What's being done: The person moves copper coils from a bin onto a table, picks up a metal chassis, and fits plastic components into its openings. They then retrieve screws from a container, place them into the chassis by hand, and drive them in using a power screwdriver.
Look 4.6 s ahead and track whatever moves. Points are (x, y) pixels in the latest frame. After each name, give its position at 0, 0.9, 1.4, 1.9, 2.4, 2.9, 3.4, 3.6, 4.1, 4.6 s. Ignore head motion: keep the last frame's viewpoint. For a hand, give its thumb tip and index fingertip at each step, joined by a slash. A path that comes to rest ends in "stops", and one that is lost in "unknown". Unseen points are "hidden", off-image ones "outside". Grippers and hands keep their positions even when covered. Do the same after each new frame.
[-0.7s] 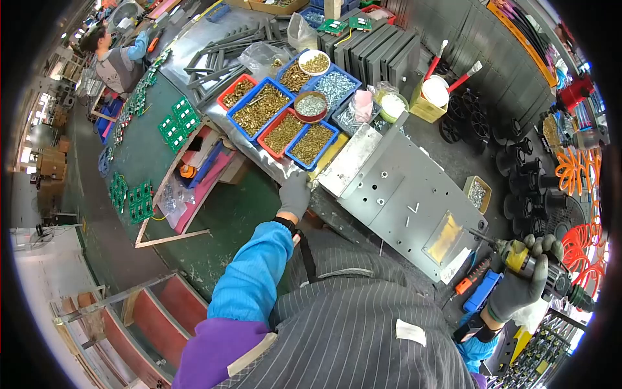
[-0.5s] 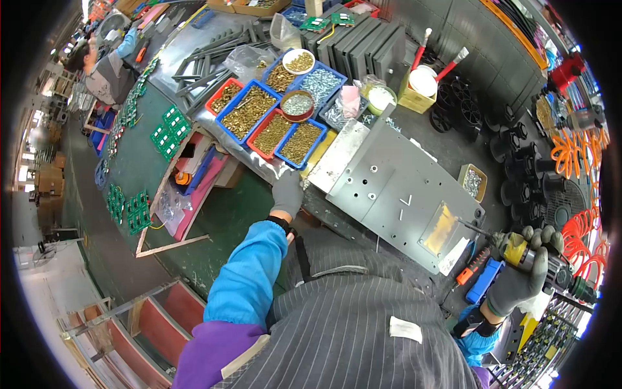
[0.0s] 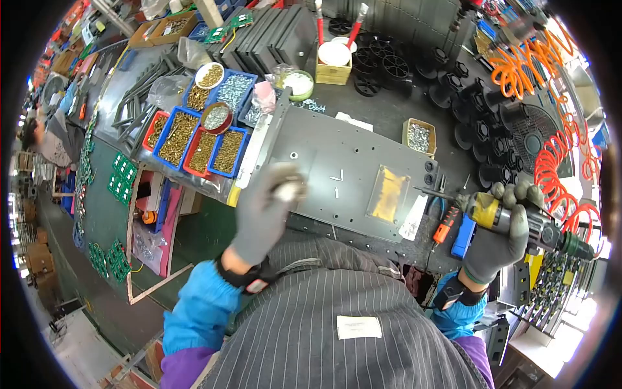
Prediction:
yellow and black pneumatic screwdriver: (525, 225) (529, 240) (521, 241) (502, 231) (494, 255) (487, 237) (487, 226) (486, 224) (490, 220) (506, 211)
left hand: (291, 185)/(296, 172) (360, 179)/(361, 174) (364, 182)/(363, 152) (209, 122)/(210, 112) (217, 117)/(218, 114) (202, 111)/(210, 111) (200, 110)/(209, 111) (202, 111)/(209, 111) (201, 111)/(212, 107) (199, 146)/(209, 140)
right hand: (518, 215)/(531, 184) (522, 232)/(535, 210) (524, 234)/(534, 212) (504, 218)/(511, 188) (493, 240)/(507, 215) (487, 225)/(503, 193) (489, 213)/(504, 187) (491, 214)/(507, 188) (493, 211)/(506, 182) (502, 205)/(514, 166)

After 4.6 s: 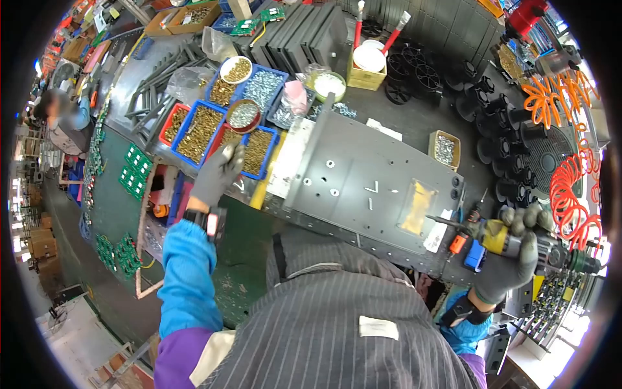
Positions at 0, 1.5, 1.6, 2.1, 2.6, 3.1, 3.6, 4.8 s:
yellow and black pneumatic screwdriver: (530, 248) (434, 242) (426, 240) (409, 228) (401, 234) (395, 238) stops
left hand: (228, 148)/(239, 142) (342, 229)/(347, 232) (342, 227)/(346, 232) (341, 226)/(346, 233) (341, 225)/(347, 230) (341, 225)/(347, 229) (343, 230)/(348, 232) (347, 223)/(354, 220)
right hand: (528, 243)/(542, 210) (394, 237)/(404, 215) (386, 237)/(395, 214) (375, 228)/(383, 205) (367, 234)/(373, 215) (359, 237)/(361, 222) stops

